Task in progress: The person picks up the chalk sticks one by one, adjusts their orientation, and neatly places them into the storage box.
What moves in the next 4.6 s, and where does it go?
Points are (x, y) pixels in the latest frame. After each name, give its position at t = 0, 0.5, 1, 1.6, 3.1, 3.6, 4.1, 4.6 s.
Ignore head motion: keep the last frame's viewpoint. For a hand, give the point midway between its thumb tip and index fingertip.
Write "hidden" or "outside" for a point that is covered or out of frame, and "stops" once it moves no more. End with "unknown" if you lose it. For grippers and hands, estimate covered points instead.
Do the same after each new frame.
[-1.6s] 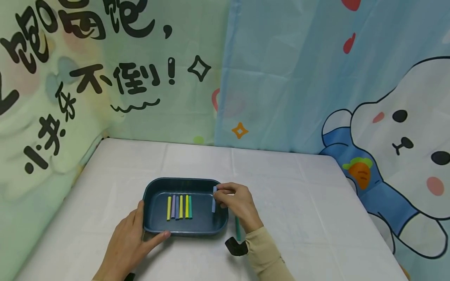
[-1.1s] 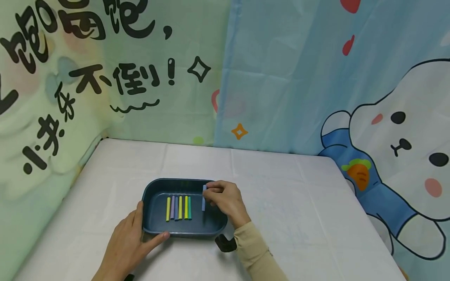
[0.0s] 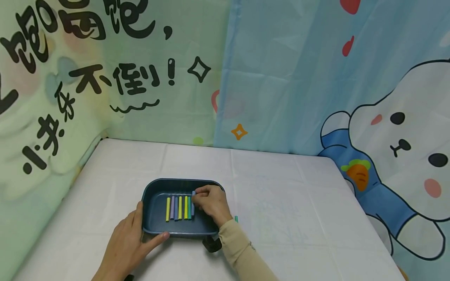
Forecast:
green chalk stick: (236, 219) (236, 219) (236, 219) (236, 219) (236, 219) (236, 219) (236, 219) (238, 229)
right hand: (211, 192) (211, 195) (211, 195) (211, 195) (242, 192) (248, 201) (252, 211) (250, 215)

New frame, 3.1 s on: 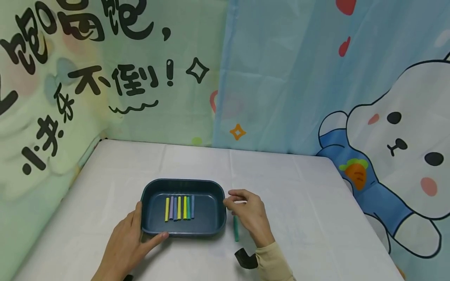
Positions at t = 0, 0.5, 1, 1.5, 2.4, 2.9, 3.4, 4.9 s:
green chalk stick: (236, 229) (236, 229) (236, 229) (236, 228) (237, 227) (238, 221) (237, 213) (205, 198)
right hand: (240, 192) (247, 201) (251, 210) (249, 214) (250, 213) (252, 207) (250, 199) (221, 186)

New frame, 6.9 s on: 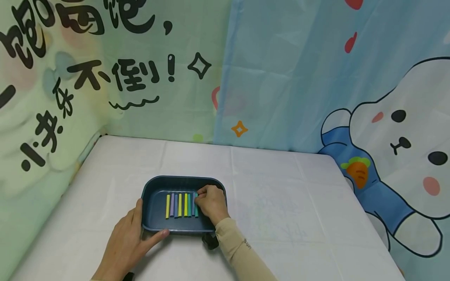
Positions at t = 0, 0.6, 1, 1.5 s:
green chalk stick: (197, 205) (211, 206) stops
right hand: (214, 192) (218, 177) (245, 171) (269, 180)

